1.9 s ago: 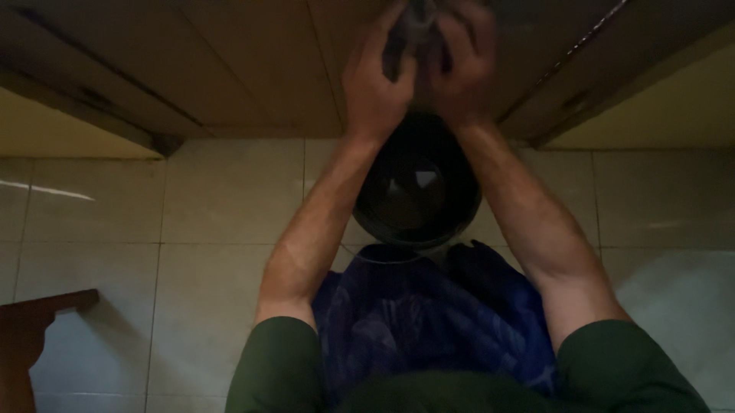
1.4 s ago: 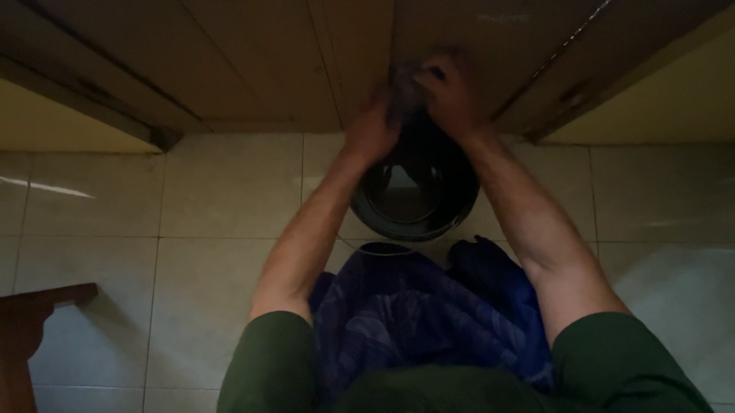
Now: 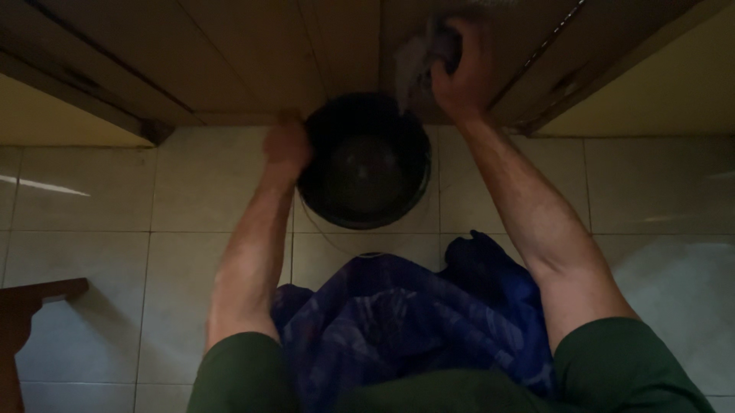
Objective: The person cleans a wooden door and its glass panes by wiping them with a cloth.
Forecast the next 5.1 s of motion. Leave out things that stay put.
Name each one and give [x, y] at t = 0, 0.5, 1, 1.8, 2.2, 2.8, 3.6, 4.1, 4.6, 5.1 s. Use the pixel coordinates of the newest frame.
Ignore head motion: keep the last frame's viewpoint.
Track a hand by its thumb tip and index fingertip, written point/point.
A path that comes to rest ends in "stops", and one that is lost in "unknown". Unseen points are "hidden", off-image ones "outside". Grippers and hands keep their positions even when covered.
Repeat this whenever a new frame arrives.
grey cloth: [425, 57] [406, 61] [401, 37] [416, 59] [460, 21] [435, 58] [466, 42] [471, 38] [471, 35] [458, 42]
black bucket: [364, 162] [331, 161] [298, 160] [306, 145] stops
left hand: [304, 133]/[296, 117] [273, 149]/[252, 125] [240, 142]/[222, 125] [414, 80]/[401, 58] [448, 22]/outside [418, 75]/[408, 39] [451, 65]/[441, 29] [454, 59]/[447, 31] [454, 60]/[447, 29] [449, 53]/[443, 25]
right hand: [443, 54]/[452, 25] [423, 58]/[437, 28] [418, 36]/[426, 7] [430, 58]/[435, 41] [469, 12]/outside [448, 70]/[472, 24] [470, 54]/[506, 1] [473, 48]/[505, 12] [472, 51]/[504, 5] [464, 60]/[483, 17]

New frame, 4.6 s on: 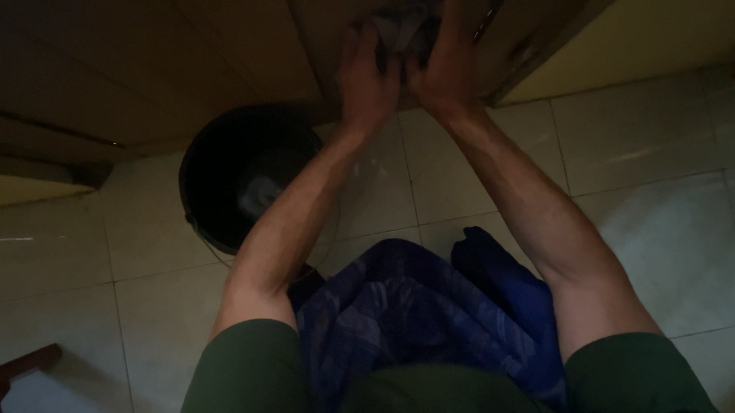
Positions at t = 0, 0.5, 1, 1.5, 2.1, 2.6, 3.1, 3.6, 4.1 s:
grey cloth: [405, 28] [393, 37] [381, 19] [392, 24] [417, 29] [453, 20] [437, 57] [398, 86] [358, 86]
left hand: [393, 57]/[379, 25] [387, 50]/[374, 21] [382, 39]/[367, 6] [397, 54]/[384, 30] [396, 83]/[404, 47] [436, 42]/outside [409, 91]/[425, 61] [381, 110]/[382, 77] [371, 101]/[344, 83]
right hand: [410, 44]/outside [403, 55]/[413, 7] [389, 54]/[399, 9] [414, 59]/[411, 25] [436, 64]/[434, 32] [454, 25]/outside [453, 72]/[453, 43] [401, 96]/[405, 65] [369, 108]/[356, 67]

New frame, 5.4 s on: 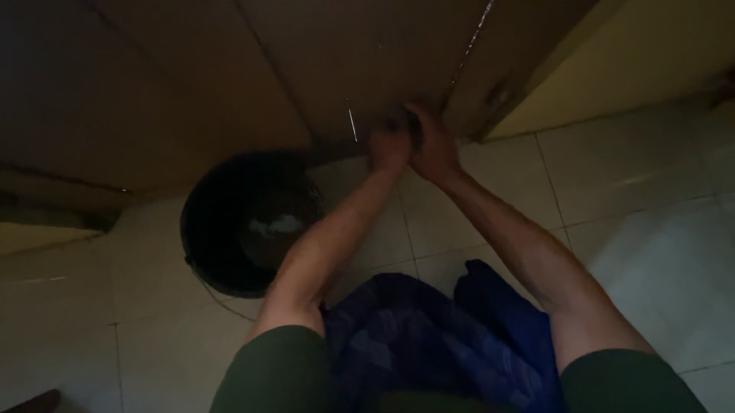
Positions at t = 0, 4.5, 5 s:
grey cloth: [410, 126] outside outside
left hand: [404, 117]/[400, 126] [289, 22]/outside [309, 31]/outside
right hand: [403, 139]/[409, 104] outside unknown

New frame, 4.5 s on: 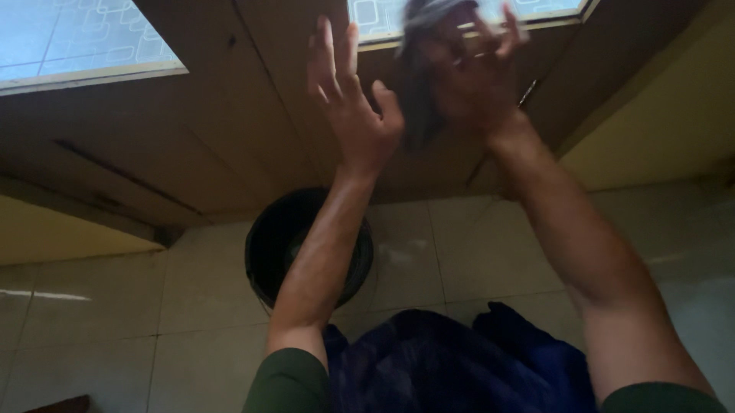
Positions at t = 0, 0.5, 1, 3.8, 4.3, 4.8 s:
grey cloth: [427, 57] [403, 61] [377, 64] hidden hidden [348, 19]
left hand: [376, 83]/[343, 31] [390, 91]/[354, 33] [389, 90]/[355, 46] [371, 84]/[327, 28] [367, 80]/[333, 30] [372, 82]/[325, 33]

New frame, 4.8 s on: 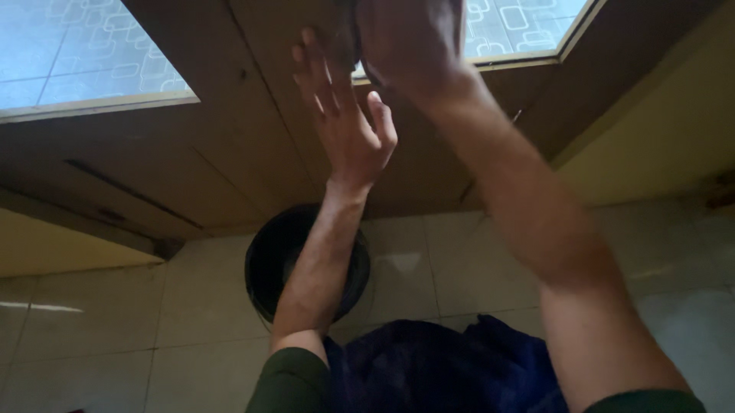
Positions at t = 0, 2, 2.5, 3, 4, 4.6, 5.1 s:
grey cloth: [350, 34] hidden [486, 64] [456, 75] [385, 99] [375, 104] [370, 104]
left hand: [372, 91]/[331, 46] [424, 119]/[425, 86] [419, 119]/[422, 88] [412, 118]/[413, 93] [367, 118]/[357, 93] [358, 118]/[342, 92] [354, 120]/[342, 93]

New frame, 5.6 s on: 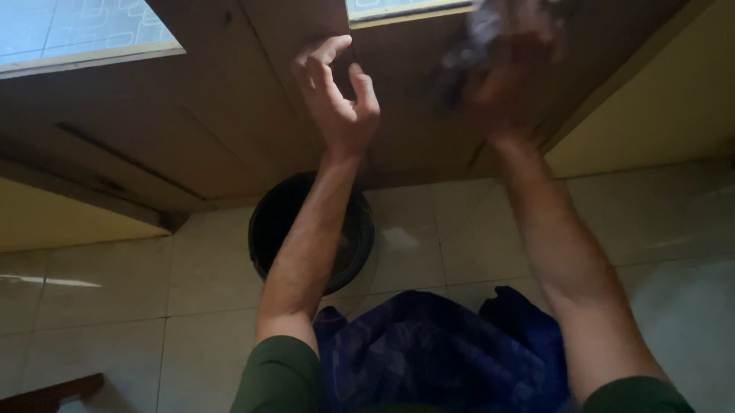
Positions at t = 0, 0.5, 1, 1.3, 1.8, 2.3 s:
grey cloth: [477, 48] [411, 44] [496, 45] [453, 42] [467, 42] [451, 45]
left hand: [354, 69]/[344, 41] [364, 65]/[354, 41] [397, 68]/[394, 38] [400, 66]/[396, 35] [431, 72]/[427, 30] [437, 50]/[429, 27]
right hand: [467, 57]/[485, 13] [410, 68]/[431, 15] [490, 46]/[543, 3] [453, 54]/[492, 1] [464, 59]/[484, 25] [483, 44]/[512, 12]

